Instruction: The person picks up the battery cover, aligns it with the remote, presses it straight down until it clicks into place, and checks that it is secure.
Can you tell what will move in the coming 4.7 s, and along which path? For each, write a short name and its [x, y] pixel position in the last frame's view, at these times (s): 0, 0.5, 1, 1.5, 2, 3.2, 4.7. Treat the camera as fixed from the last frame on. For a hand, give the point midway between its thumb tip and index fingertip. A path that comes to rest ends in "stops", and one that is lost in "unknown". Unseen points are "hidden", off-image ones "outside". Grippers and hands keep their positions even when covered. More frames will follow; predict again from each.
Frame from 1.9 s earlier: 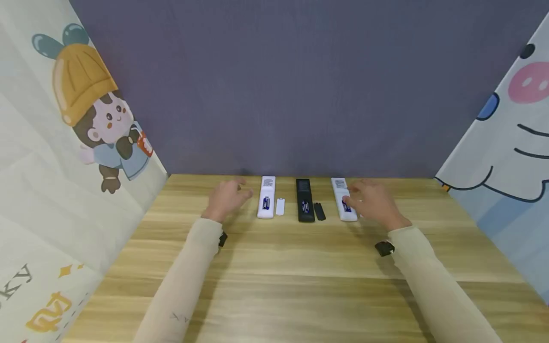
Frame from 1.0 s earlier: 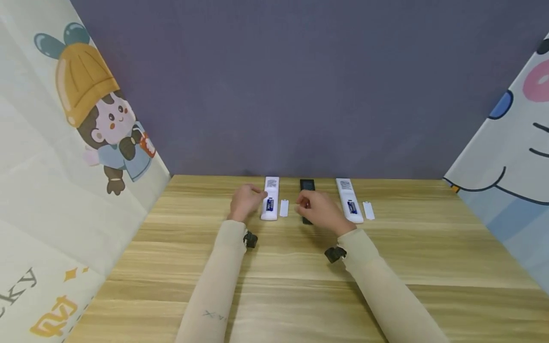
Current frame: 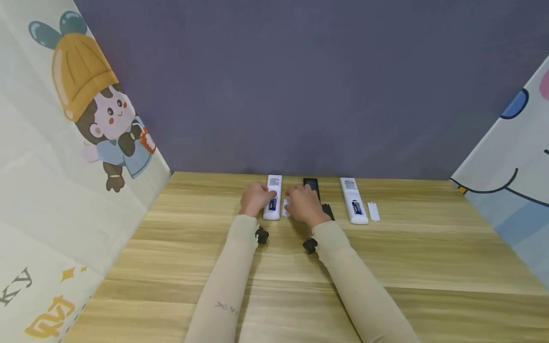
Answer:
white battery cover: [286, 208] [286, 208] [285, 208] [285, 206] [285, 205] [287, 205] [284, 196]
right hand: [287, 201] [287, 203] [287, 206] [286, 204] [285, 203] [287, 196] [289, 187]

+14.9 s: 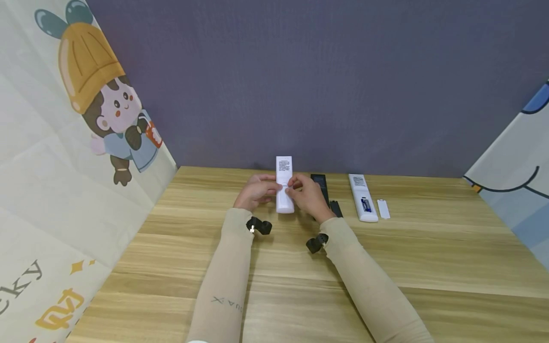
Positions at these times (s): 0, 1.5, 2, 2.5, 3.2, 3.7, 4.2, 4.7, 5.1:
white remote control: [285, 185] [283, 186] [281, 188] [281, 190] stops
left hand: [283, 184] [282, 186] [281, 189] [278, 190] [277, 190] stops
right hand: [290, 188] [289, 190] [286, 194] [285, 199] [283, 200] stops

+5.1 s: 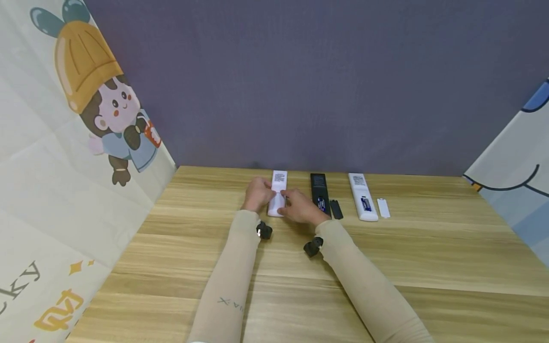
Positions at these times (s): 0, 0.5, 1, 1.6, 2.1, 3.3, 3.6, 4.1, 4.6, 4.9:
left hand: [274, 192] [276, 191] [276, 191] [278, 184] [287, 180] [321, 197] stops
right hand: [281, 201] [281, 201] [283, 202] [291, 198] [319, 190] [336, 199] [337, 201] stops

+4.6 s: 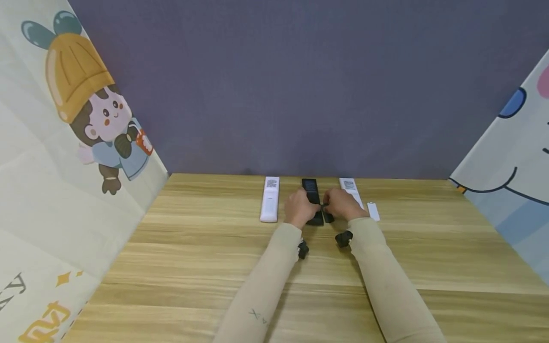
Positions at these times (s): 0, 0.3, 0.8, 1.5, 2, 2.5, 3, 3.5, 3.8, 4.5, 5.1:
black battery cover: [329, 214] [328, 214] [329, 215] [330, 214] [329, 211] [331, 204] [332, 200] [331, 197] [330, 194] [327, 190] [325, 190]
left hand: [316, 201] [315, 201] [320, 207] [313, 198] [311, 196] [313, 194] [312, 192] [311, 190] stops
right hand: [327, 207] [327, 208] [327, 207] [328, 205] [330, 202] [332, 194] [333, 191] [333, 188] [334, 184] [333, 179] [331, 180]

